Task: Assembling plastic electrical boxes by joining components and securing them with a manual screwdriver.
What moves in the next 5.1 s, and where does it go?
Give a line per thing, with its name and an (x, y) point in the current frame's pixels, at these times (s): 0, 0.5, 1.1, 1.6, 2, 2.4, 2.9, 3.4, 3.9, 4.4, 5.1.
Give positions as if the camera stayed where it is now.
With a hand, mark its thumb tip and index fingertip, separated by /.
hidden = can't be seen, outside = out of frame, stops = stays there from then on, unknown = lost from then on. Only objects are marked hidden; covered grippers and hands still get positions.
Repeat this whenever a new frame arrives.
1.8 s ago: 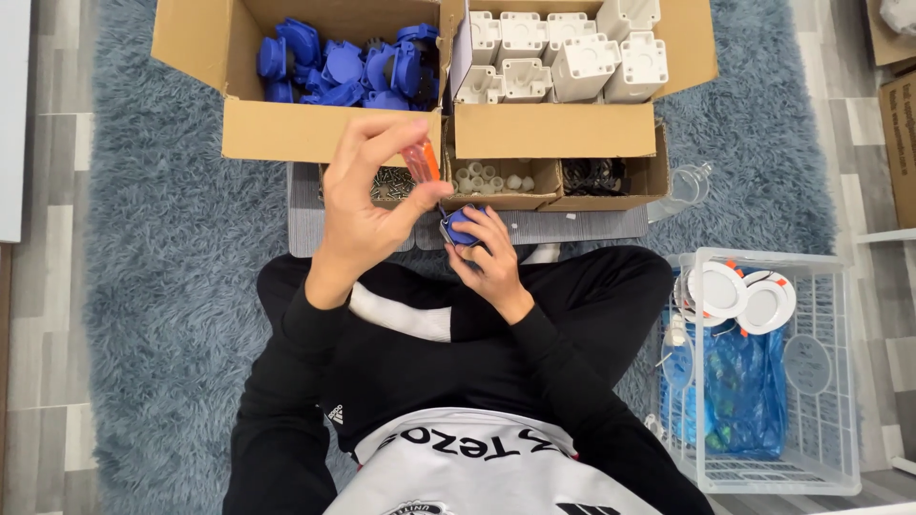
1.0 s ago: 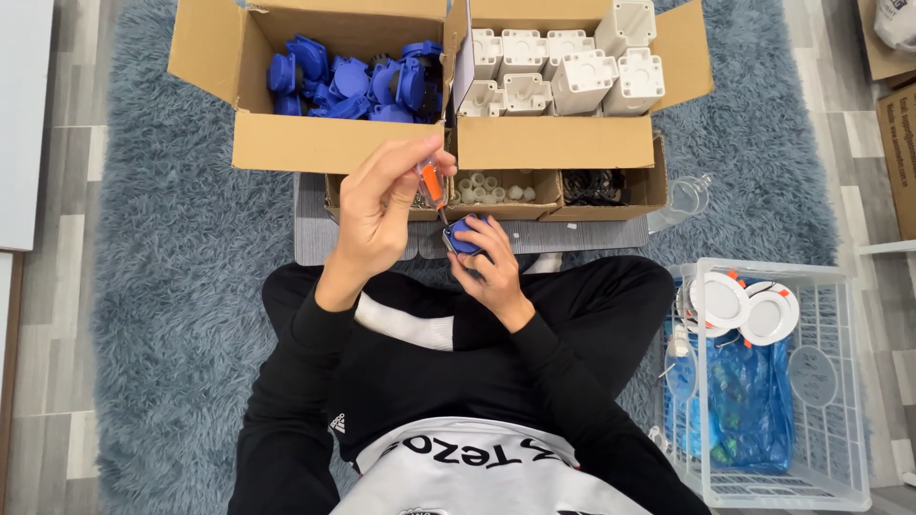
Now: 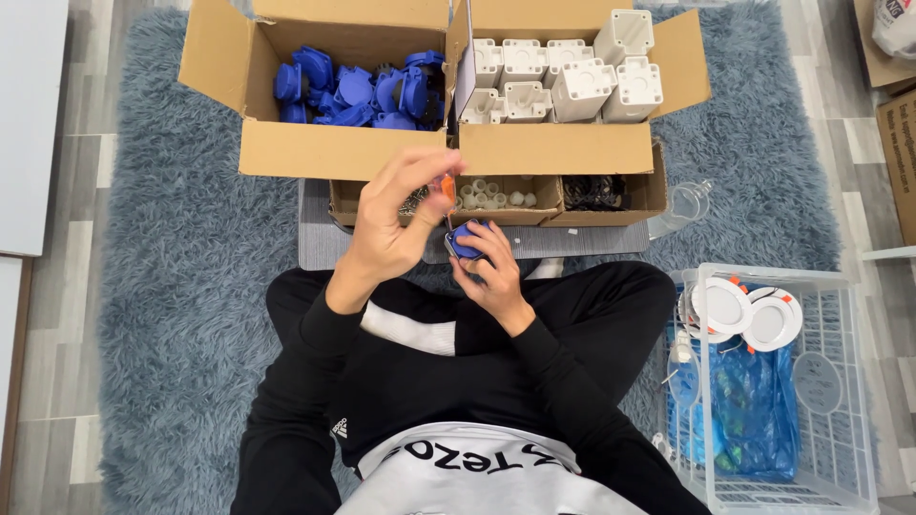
left hand: (452, 197)/(462, 155) (463, 203)/(471, 158) (468, 200)/(470, 151) (477, 203)/(470, 152) (474, 205)/(471, 156) (446, 194)/(471, 155) (455, 193)/(470, 150) (460, 193)/(480, 158) (457, 191)/(484, 162) (458, 189)/(480, 152) (485, 207)/(486, 157)

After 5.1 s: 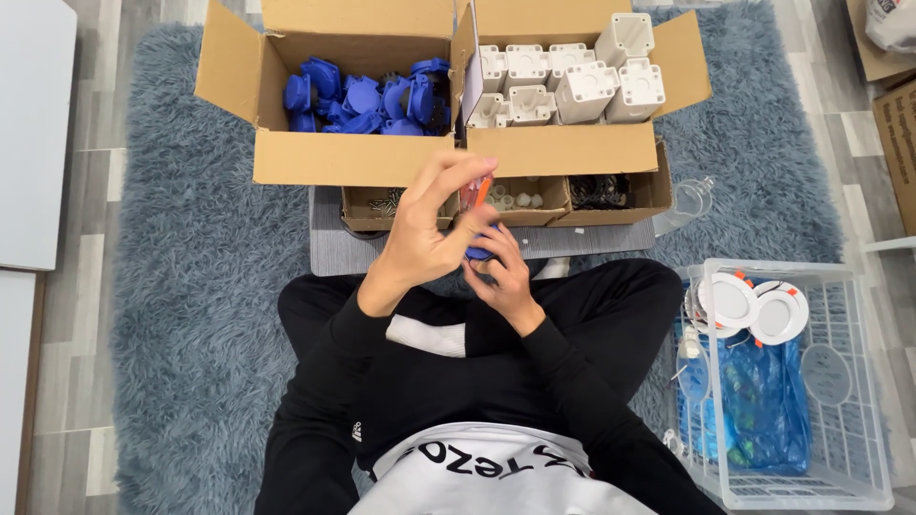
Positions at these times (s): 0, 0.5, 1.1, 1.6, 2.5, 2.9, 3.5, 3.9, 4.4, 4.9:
orange-handled screwdriver: (478, 195) (479, 195) (446, 248) (472, 347) stops
white electrical box with blue lid: (481, 245) (482, 246) (480, 241) (479, 243) (486, 296) (472, 313) (475, 315) (476, 322) (484, 318) (485, 316)
left hand: (497, 209)/(498, 160) (496, 218)/(495, 155) (459, 258)/(455, 213) (469, 339)/(488, 340) (453, 313)/(465, 295) (454, 298)/(472, 288) (468, 315)/(470, 287) (457, 310)/(475, 300) (484, 344)/(478, 291) (484, 345)/(477, 294)
right hand: (463, 257)/(473, 265) (461, 257)/(473, 266) (463, 257)/(473, 265) (464, 259)/(486, 243) (480, 316)/(513, 277) (471, 334)/(493, 292) (477, 335)/(483, 289) (479, 340)/(478, 301) (489, 324)/(489, 293) (485, 333)/(489, 292)

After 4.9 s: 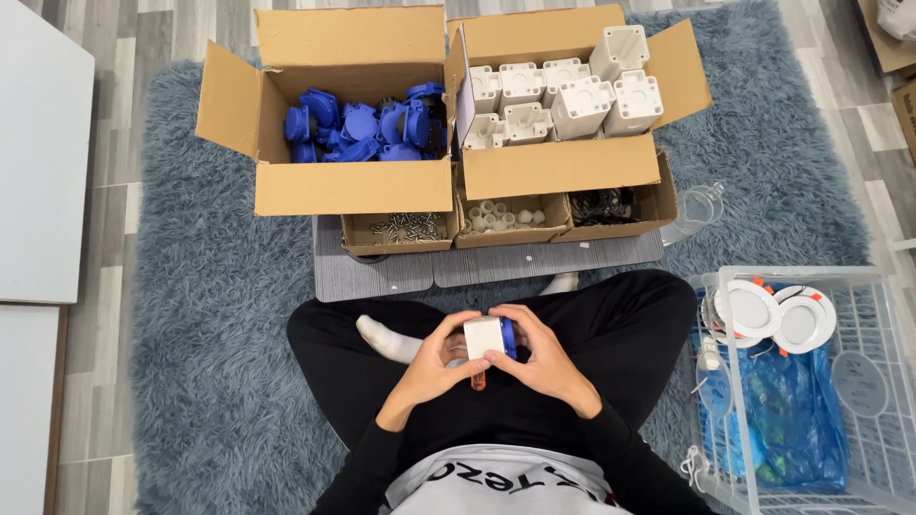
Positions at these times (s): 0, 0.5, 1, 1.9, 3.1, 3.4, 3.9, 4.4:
left hand: (488, 368)/(479, 316) (478, 351)/(480, 319) (470, 347)/(475, 311) (468, 342)/(478, 317) (472, 346)/(477, 317) (485, 364)/(481, 320) stops

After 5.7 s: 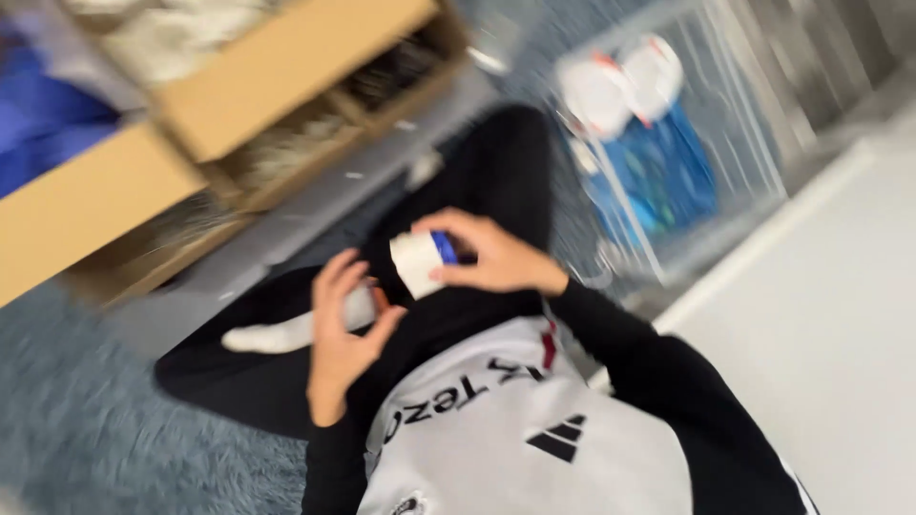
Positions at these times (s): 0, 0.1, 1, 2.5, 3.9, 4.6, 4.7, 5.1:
white electrical box with blue lid: (422, 260) (485, 228) (664, 229) (654, 266) stops
blue socket cover with black core: outside outside outside outside (135, 228) (293, 248) (302, 249) (300, 243)
left hand: (398, 306)/(364, 262) (399, 296)/(375, 261) (304, 333)/(289, 323) (99, 230)/(83, 269) (202, 209)/(146, 191) (321, 244)/(316, 255) (325, 242)/(320, 256) (329, 244)/(323, 253)
right hand: (435, 273)/(419, 225) (492, 249)/(490, 202) (662, 241)/(661, 211) (496, 98)/(509, 106) (461, 50)/(468, 56) (361, 91)/(385, 83) (358, 94)/(388, 85) (343, 84)/(396, 82)

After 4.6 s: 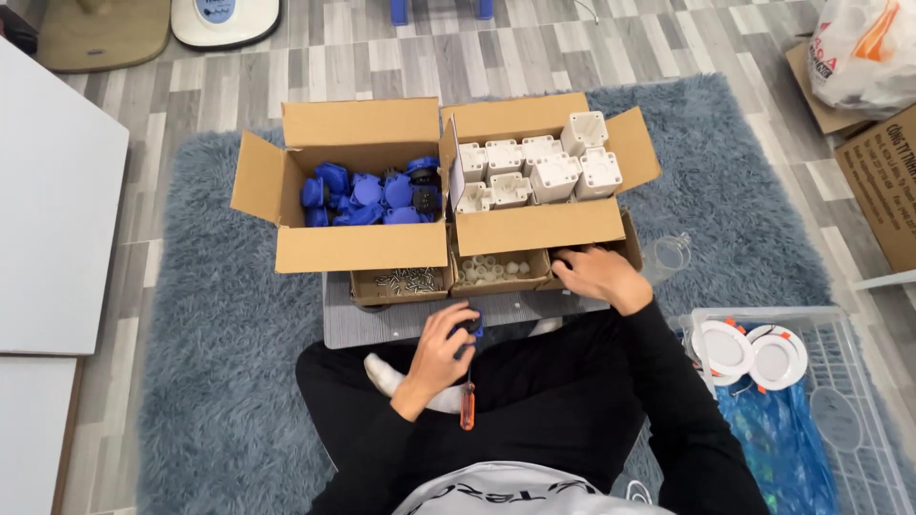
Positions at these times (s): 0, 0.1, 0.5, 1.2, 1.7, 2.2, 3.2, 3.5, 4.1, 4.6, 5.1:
blue socket cover with black core: (467, 328) (469, 332) (467, 327) (465, 320) (465, 317) (464, 312) (456, 285) stops
thin black gasket: hidden hidden hidden hidden hidden (586, 268) (480, 348) (481, 351) (481, 349) (481, 345) (480, 359)
left hand: (472, 337)/(469, 341) (474, 337)/(469, 344) (475, 340)/(471, 343) (477, 336)/(473, 339) (478, 338)/(473, 340) (479, 342)/(477, 340) (468, 348)/(474, 345) (473, 351)/(479, 346) (470, 364)/(471, 356) (468, 357)/(478, 347) (476, 360)/(480, 355)
right hand: (554, 262)/(562, 264) (550, 263)/(561, 266) (545, 253)/(567, 267) (544, 272)/(564, 277) (564, 279)/(559, 272) (594, 270)/(583, 258) (493, 355)/(487, 345) (491, 358)/(486, 353) (499, 351)/(497, 342) (492, 355)/(490, 332) (490, 362)/(485, 361)

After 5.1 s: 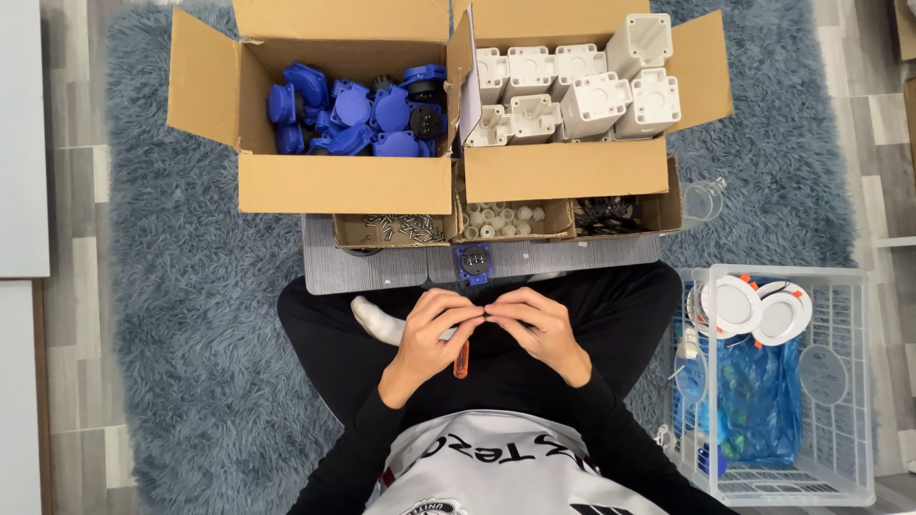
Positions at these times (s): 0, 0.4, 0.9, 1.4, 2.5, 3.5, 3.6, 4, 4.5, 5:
blue socket cover with black core: (475, 262) (475, 262) (475, 262) (472, 274) (484, 287) (465, 293) (466, 294) (470, 293) (468, 311) (461, 336)
thin black gasket: (484, 312) (486, 304) (486, 287) (482, 282) (483, 284) (480, 296) (481, 297) (479, 297) (472, 309) (466, 327)
left hand: (479, 314)/(485, 309) (470, 302)/(476, 303) (468, 290)/(478, 290) (467, 290)/(476, 292) (469, 294)/(472, 296) (489, 307)/(460, 272) (489, 309)/(460, 273) (487, 307)/(459, 272) (484, 324)/(465, 282) (473, 348)/(461, 304)
right hand: (494, 314)/(488, 312) (501, 301)/(498, 301) (500, 287)/(497, 285) (497, 282)/(495, 282) (501, 289)/(497, 288) (496, 299)/(492, 297) (496, 301)/(493, 300) (495, 300)/(491, 296) (558, 216)/(569, 216) (584, 105)/(620, 77)

